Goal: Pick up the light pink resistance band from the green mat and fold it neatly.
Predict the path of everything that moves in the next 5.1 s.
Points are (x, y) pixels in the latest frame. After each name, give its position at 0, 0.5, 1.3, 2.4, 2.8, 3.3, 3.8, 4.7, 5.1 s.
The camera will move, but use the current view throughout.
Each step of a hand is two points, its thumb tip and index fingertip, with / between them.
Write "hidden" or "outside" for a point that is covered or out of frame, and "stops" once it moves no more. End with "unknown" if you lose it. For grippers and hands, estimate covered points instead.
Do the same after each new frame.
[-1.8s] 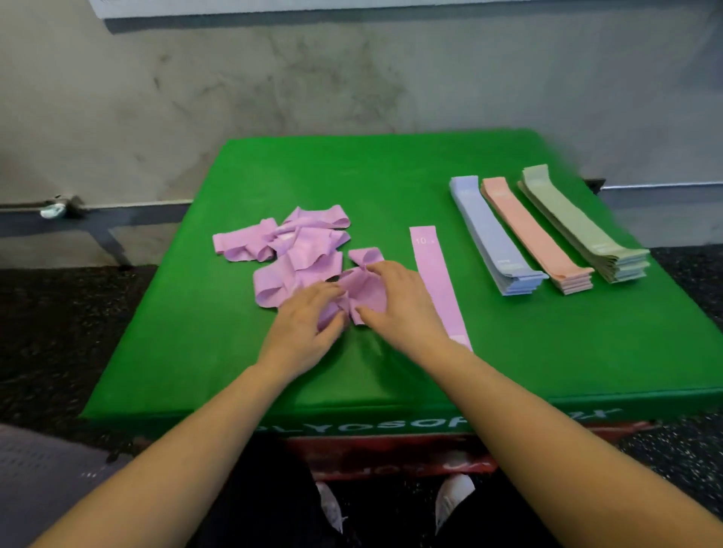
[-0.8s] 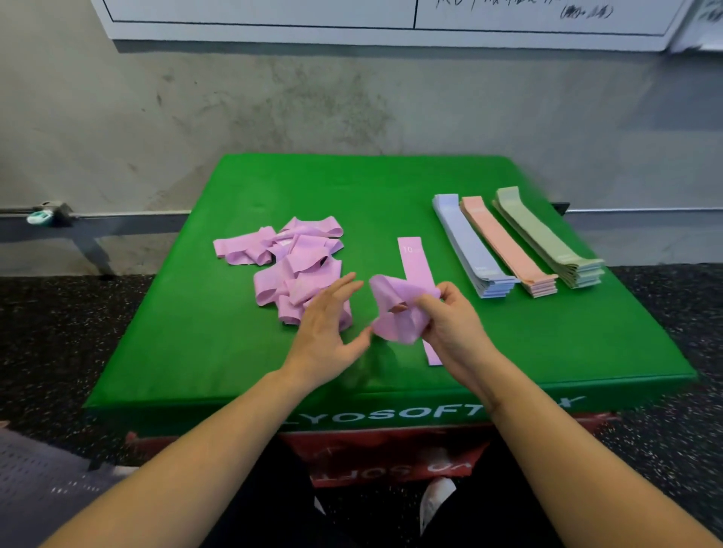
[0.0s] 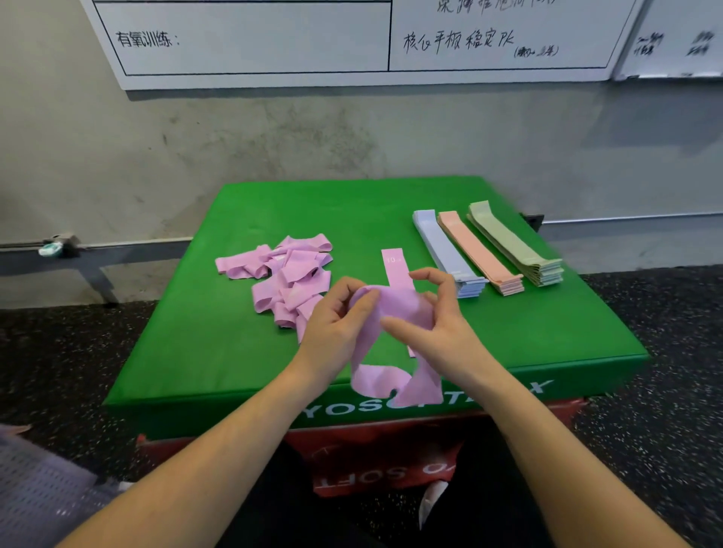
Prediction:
light pink resistance band: (394, 322) (410, 387) (415, 434) (431, 411) (412, 350) (404, 295) (408, 281) (411, 298) (414, 296)
left hand: (377, 294)/(375, 306) (395, 316)/(387, 337) (405, 343)/(412, 357) (418, 342)/(448, 332) (386, 278)/(411, 282) (371, 229)/(379, 230) (398, 224)/(400, 228) (389, 253)/(388, 242) (382, 248)/(384, 245)
right hand: (381, 321)/(409, 280) (427, 354)/(433, 338) (439, 367)/(440, 381) (431, 334)/(435, 335) (415, 359)/(412, 354) (424, 350)/(425, 324) (415, 345)/(412, 338) (428, 354)/(424, 349) (428, 354)/(428, 345)

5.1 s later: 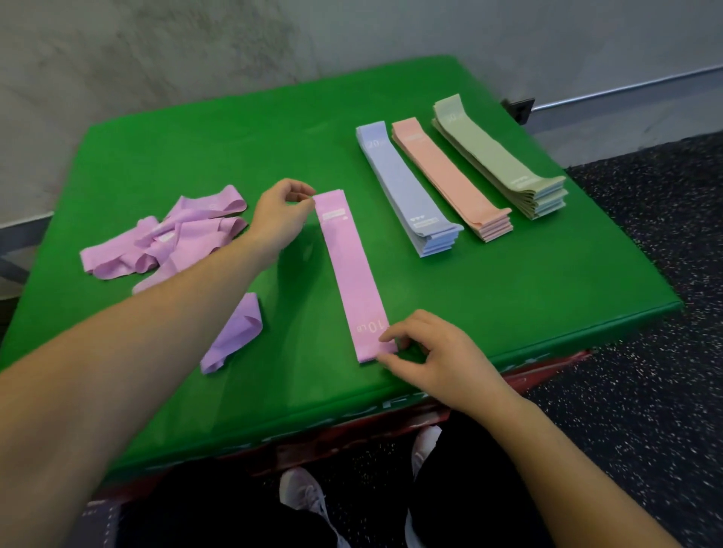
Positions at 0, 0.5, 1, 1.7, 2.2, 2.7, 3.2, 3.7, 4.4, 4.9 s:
light pink resistance band: (355, 276) (340, 268) stops
light pink resistance band: (235, 331) (235, 331) (214, 328) (264, 344) (271, 358) (286, 362) (291, 386) (301, 437) (290, 485) (293, 496)
left hand: (310, 199)/(311, 194) (197, 303)/(200, 286) (201, 349)/(196, 302) (226, 360)/(219, 312) (222, 359)/(218, 304) (209, 352)/(218, 311) (253, 366)/(261, 374) (219, 390)/(214, 419) (200, 424)/(214, 401) (218, 430)/(222, 450)
right hand: (383, 358)/(382, 343) (328, 340)/(322, 337) (187, 323)/(207, 277) (300, 349)/(283, 346) (274, 337)/(275, 347) (292, 313)/(284, 315) (294, 357)/(293, 353) (322, 394)/(323, 399) (345, 441)/(336, 427) (342, 451)/(338, 470)

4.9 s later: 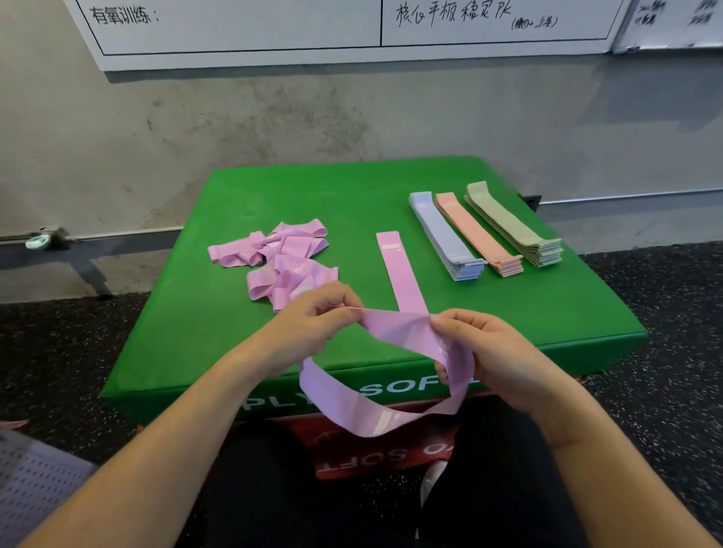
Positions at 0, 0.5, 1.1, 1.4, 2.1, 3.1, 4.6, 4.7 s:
light pink resistance band: (390, 367) (386, 369) (375, 387) (367, 364) (388, 372) (380, 307) (369, 324) (369, 327)
left hand: (364, 310)/(365, 319) (333, 299)/(340, 300) (350, 312)/(370, 316) (348, 326)/(366, 331) (379, 334)/(395, 319) (362, 254)/(382, 263) (307, 275)/(319, 282) (311, 275)/(322, 283)
right hand: (431, 325)/(425, 341) (434, 381)/(420, 373) (391, 366)/(394, 367) (408, 363)/(409, 353) (394, 337)/(387, 334) (386, 356)/(419, 337) (446, 357)/(437, 352) (440, 361)/(425, 361)

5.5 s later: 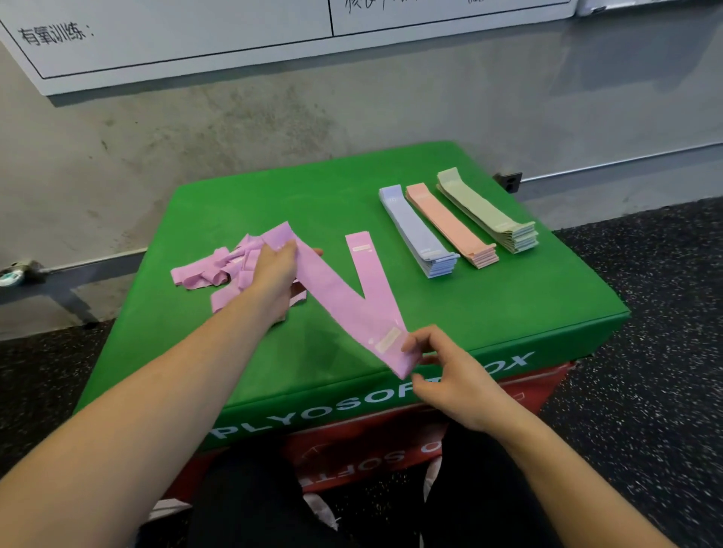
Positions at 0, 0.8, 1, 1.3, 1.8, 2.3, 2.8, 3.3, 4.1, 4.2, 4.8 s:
light pink resistance band: (340, 299) (372, 286) (373, 290) (372, 295) (378, 288) (369, 289) stops
light pink resistance band: hidden hidden hidden hidden hidden (281, 300) (281, 300) (280, 315) (301, 343) (300, 344) (310, 335)
left hand: (294, 244)/(296, 247) (349, 227)/(350, 226) (350, 226)/(352, 227) (354, 229)/(355, 229) (351, 226)/(347, 224) (274, 290)/(278, 282) (256, 325)/(254, 312) (269, 334)/(262, 300) (258, 330)/(260, 314) (259, 330)/(255, 311) (267, 323)/(263, 297)
right hand: (414, 382)/(404, 357) (395, 333)/(391, 326) (397, 338)/(396, 335) (396, 343)/(393, 341) (395, 342)/(397, 334) (403, 313)/(399, 318) (290, 306)/(280, 293) (266, 317)/(289, 317) (298, 335)/(320, 340) (302, 347)/(327, 340) (305, 341)/(306, 298)

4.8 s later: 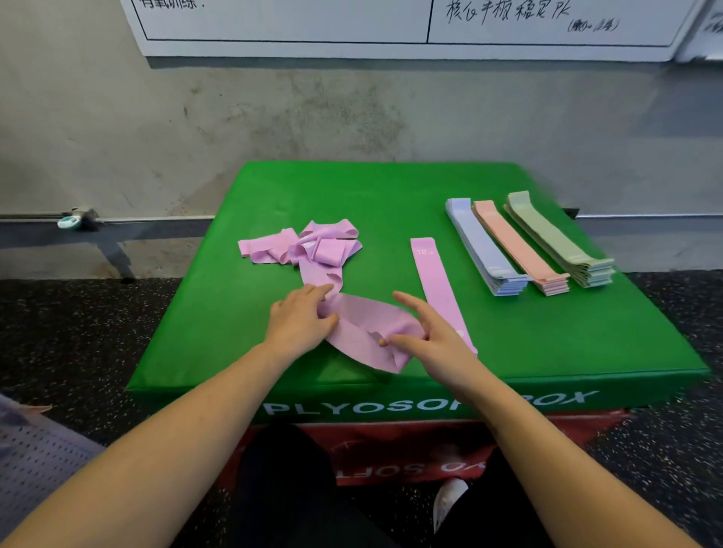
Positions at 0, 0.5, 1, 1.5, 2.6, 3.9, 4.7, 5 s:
light pink resistance band: (371, 330) (366, 314) (367, 294) (396, 312) (446, 366) (467, 346) (456, 283) (454, 273)
left hand: (335, 310)/(332, 284) (330, 272)/(335, 267) (336, 229)/(346, 233) (407, 249)/(415, 259) (444, 290)/(446, 284) (443, 276)/(488, 279) (464, 208)/(474, 205) (444, 196)/(450, 193)
right hand: (388, 334)/(391, 292) (401, 343)/(409, 294) (395, 341)/(392, 329) (420, 259)/(413, 267) (469, 293)/(461, 291) (502, 296)/(500, 296) (472, 350)/(467, 344) (486, 341)/(500, 312)

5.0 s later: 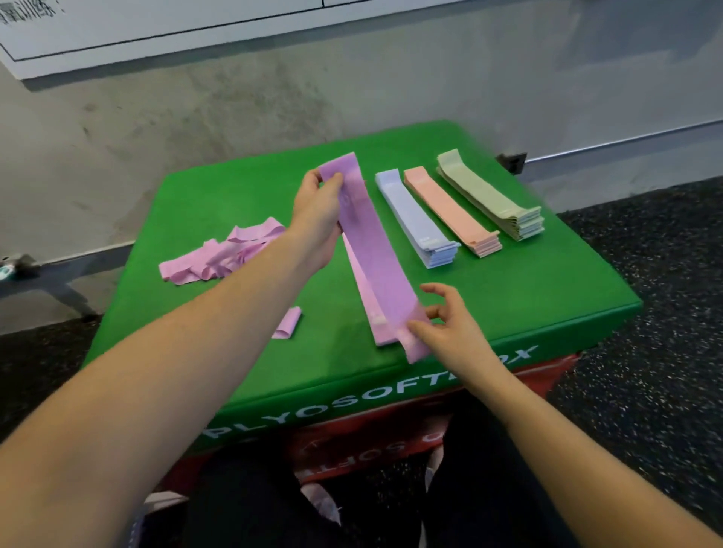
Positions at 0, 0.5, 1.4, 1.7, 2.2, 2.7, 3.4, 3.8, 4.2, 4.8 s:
light pink resistance band: (377, 255) (367, 276) (371, 292) (373, 284) (368, 280) stops
light pink resistance band: (288, 323) (288, 323) (288, 323) (288, 323) (288, 323) (266, 310) (272, 319) (289, 324) (287, 338) (299, 355)
left hand: (338, 179)/(343, 176) (346, 209)/(347, 208) (349, 232)/(351, 222) (343, 226)/(341, 215) (256, 284)/(261, 276) (250, 325)/(246, 307) (271, 344)/(265, 306) (271, 345)/(270, 320) (264, 339)/(259, 315) (251, 331)/(249, 335)
right hand: (408, 323)/(418, 290) (390, 327)/(390, 328) (391, 342)/(387, 334) (391, 339)/(388, 321) (371, 315)/(365, 308) (260, 305)/(260, 291) (280, 332)/(285, 329) (291, 316)/(299, 302) (292, 339)/(296, 337) (306, 360)/(321, 358)

